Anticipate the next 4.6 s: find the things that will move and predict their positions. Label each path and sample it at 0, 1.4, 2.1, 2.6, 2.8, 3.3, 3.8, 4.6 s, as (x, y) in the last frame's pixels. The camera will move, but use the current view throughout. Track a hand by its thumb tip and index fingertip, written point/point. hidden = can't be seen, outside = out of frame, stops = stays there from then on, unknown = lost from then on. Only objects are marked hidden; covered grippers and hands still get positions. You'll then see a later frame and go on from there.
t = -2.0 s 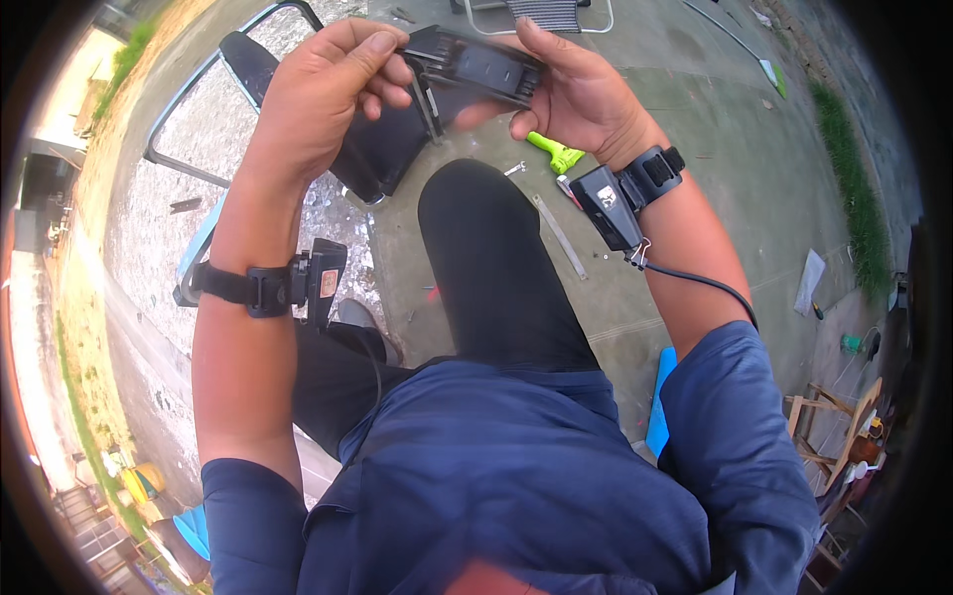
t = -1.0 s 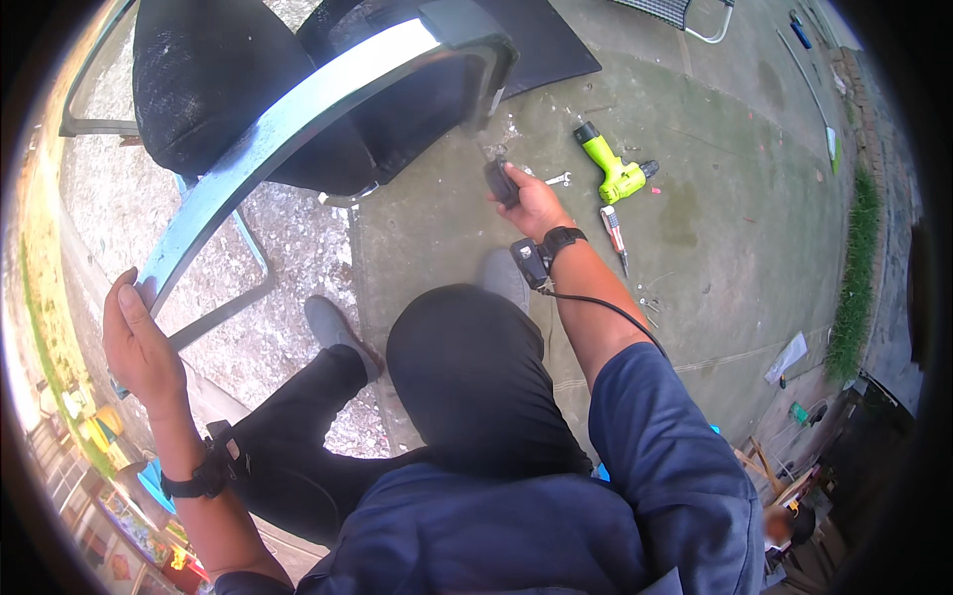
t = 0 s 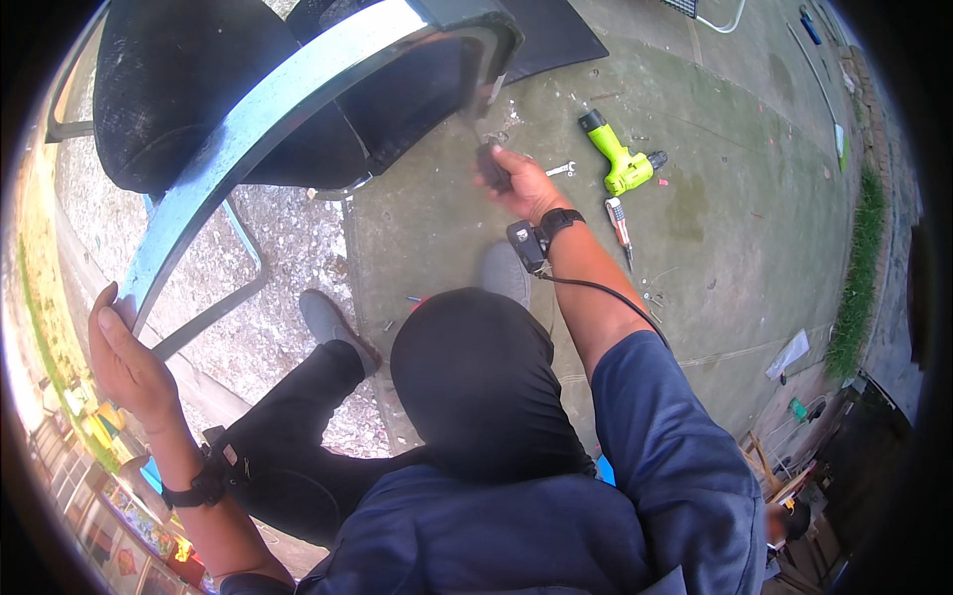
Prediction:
chrome chair frame with armrests: (235, 146) (220, 164) (219, 165) (217, 166) stops
right hand: (494, 148)/(479, 154) (483, 151)/(482, 152) (476, 161)/(487, 146) (483, 145)/(473, 150) (493, 143)/(481, 149) (465, 162)/(479, 146) (467, 155)/(473, 156) (481, 140)/(466, 148)

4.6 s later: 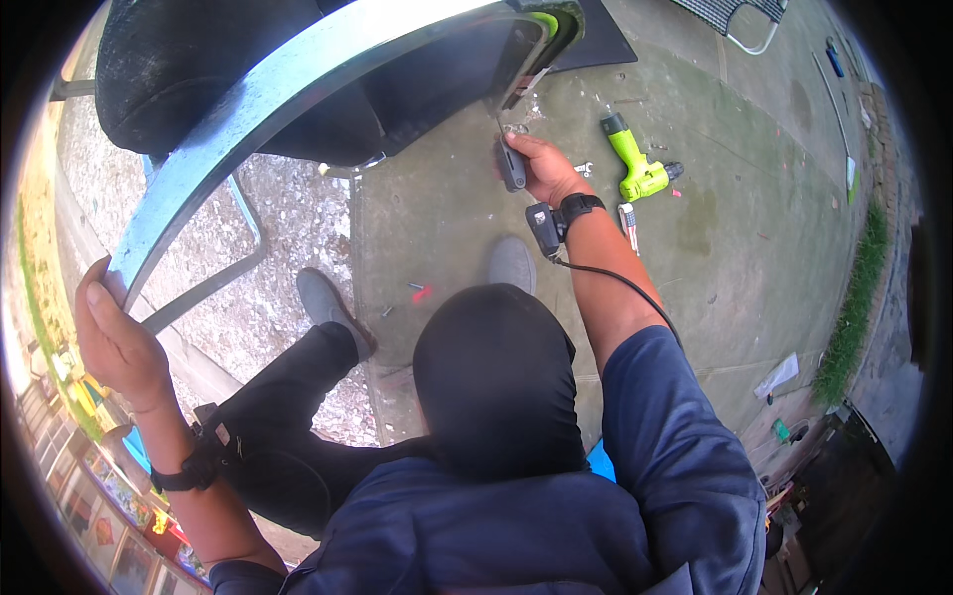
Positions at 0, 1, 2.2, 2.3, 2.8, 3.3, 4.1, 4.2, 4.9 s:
black folding hex key set: (511, 165) (516, 164) (511, 161) (516, 158) (510, 155) (513, 162) (514, 162) (513, 159) (515, 142)
right hand: (510, 133)/(494, 139) (493, 136)/(499, 138) (498, 156)/(503, 145) (498, 156)/(508, 139) (495, 159)/(506, 146) (513, 140)/(500, 143) (499, 156)/(509, 135) (498, 158)/(514, 133) (506, 151)/(508, 138)

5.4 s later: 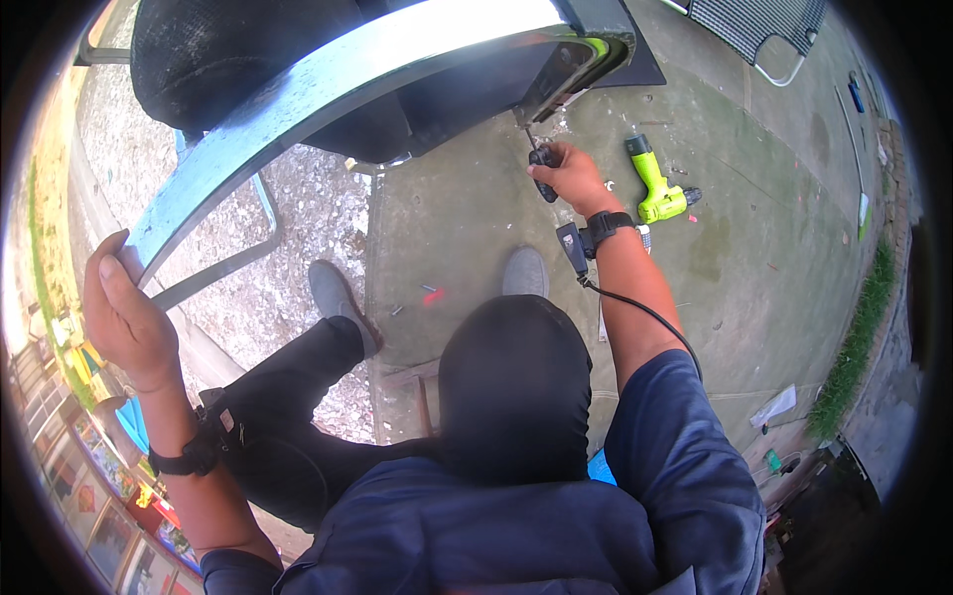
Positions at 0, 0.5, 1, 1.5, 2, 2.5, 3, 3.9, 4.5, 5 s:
chrome chair frame with armrests: (256, 131) (258, 147) (253, 171) (256, 177) (266, 169) (269, 172) (284, 154) (359, 57) stops
left hand: (105, 262)/(121, 231) (109, 261)/(127, 232) (117, 260)/(136, 236) (134, 255)/(141, 238) (133, 257)/(138, 240) (132, 260)/(137, 239) (124, 260)/(134, 238) (413, 304)/(416, 287) (540, 157)/(541, 176) (548, 154)/(545, 166)
right hand: (531, 167)/(540, 154) (544, 162)/(545, 154) (533, 166)/(529, 157) (549, 149)/(533, 150) (527, 161)/(540, 153) (550, 165)/(543, 152) (537, 167)/(538, 145) (531, 165)/(546, 136) (540, 162)/(556, 134) (557, 185)/(547, 186)

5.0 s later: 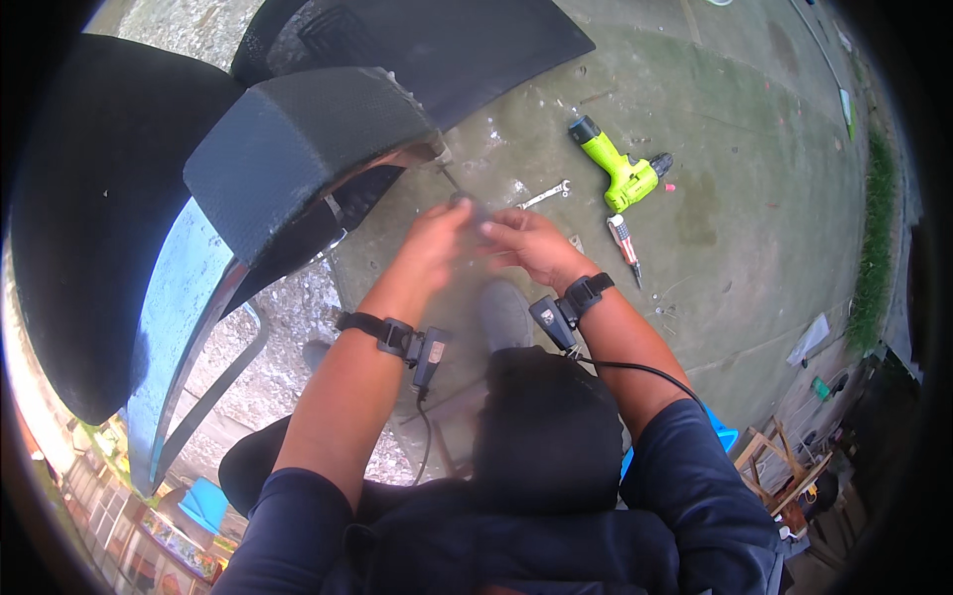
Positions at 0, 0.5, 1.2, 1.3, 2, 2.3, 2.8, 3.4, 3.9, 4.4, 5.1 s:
black folding hex key set: (474, 217) (473, 215) (478, 212) (480, 207) (475, 204) (484, 205) (486, 209) (489, 206) (487, 211) (507, 246) (412, 201)
left hand: (468, 195)/(474, 204) (459, 174)/(455, 180) (461, 172)/(465, 181) (460, 170)/(462, 178) (458, 170)/(458, 175) (456, 171)/(459, 173) (460, 169)/(466, 173) (457, 169)/(460, 173) (461, 171)/(469, 175) (482, 202)/(491, 208) (387, 157)/(397, 154)
right hand: (487, 227)/(484, 222) (483, 216)/(490, 207) (490, 218)/(485, 209) (483, 223)/(486, 200) (484, 209)/(485, 199) (506, 193)/(481, 213) (507, 197)/(487, 211) (503, 201)/(484, 218) (498, 203)/(482, 207) (516, 236)/(503, 237) (473, 147)/(450, 160)

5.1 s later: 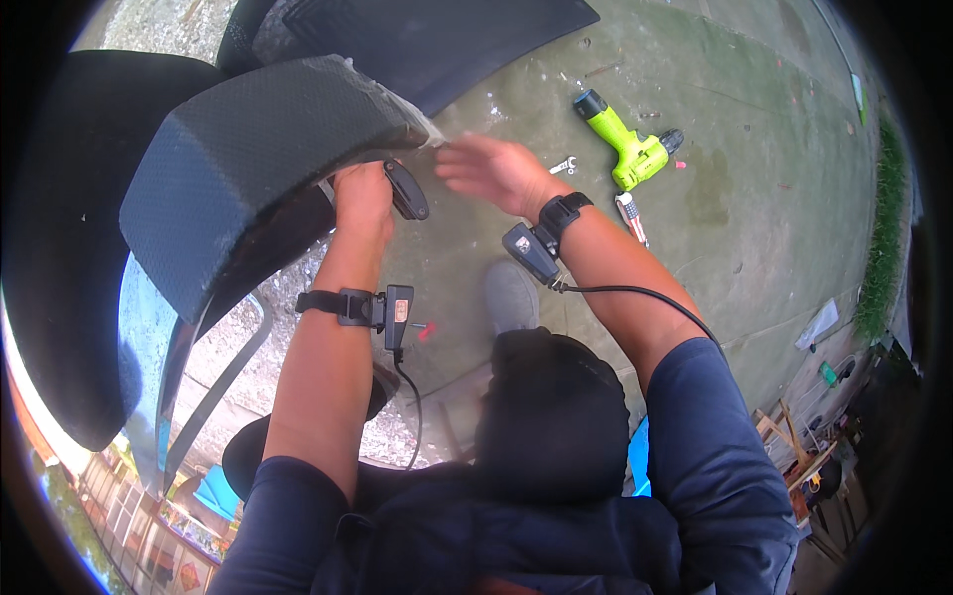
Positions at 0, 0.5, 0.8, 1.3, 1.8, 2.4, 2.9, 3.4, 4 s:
black folding hex key set: (407, 190) (420, 195) (403, 191) (472, 220) (473, 207) (476, 201) (485, 207) (525, 242) (625, 249)
small metal bolt: hidden hidden hidden hidden hidden hidden (446, 156) (455, 189) hidden
left hand: (379, 147)/(390, 142) (398, 143)/(399, 129) (382, 150)/(386, 140) (456, 164)/(466, 167) (453, 156)/(462, 156) (452, 156)/(455, 160) (457, 159)/(463, 165) (472, 195)/(470, 198) (420, 288)/(409, 270)
right hand: (467, 133)/(445, 147) (459, 126)/(438, 141) (446, 134)/(424, 149) (476, 201)/(460, 198) (478, 186)/(467, 189) (479, 183)/(469, 184) (487, 190)/(475, 188) (523, 229)/(512, 221) (634, 239)/(627, 230)

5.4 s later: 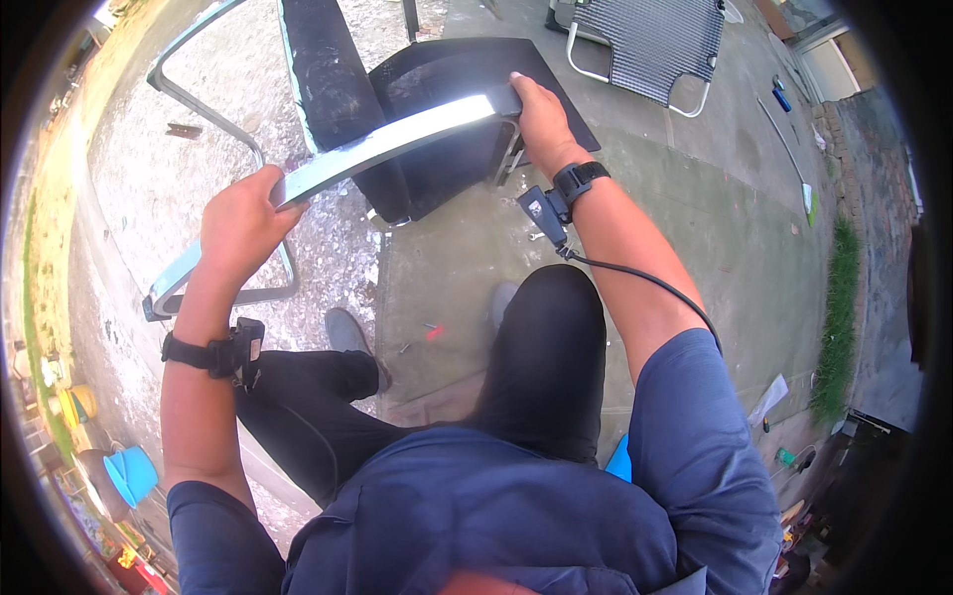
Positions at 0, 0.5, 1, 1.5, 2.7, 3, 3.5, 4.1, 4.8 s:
chrome chair frame with armrests: (350, 156) (206, 197) (90, 256) (70, 339) (134, 353) (123, 354) stops
black chair seat with backrest: (395, 104) (395, 104) (395, 104) (395, 104) (262, 158) (294, 135) (337, 118) (414, 102) (374, 110)
left hand: (296, 202)/(272, 196) (172, 248)/(164, 244) (121, 296)/(117, 305) (126, 341)/(127, 344) (191, 398)/(188, 404) (218, 393)/(214, 395) (230, 334)/(228, 323) (243, 162)/(210, 134) (247, 110)/(219, 101)
right hand: (515, 75)/(501, 91) (375, 46)/(375, 88) (80, 143)/(124, 134) (48, 225)/(67, 173) (264, 234)/(250, 163) (302, 144)/(314, 80) (380, 55)/(381, 14) (569, 117)/(563, 64) (434, 76)/(473, 15)

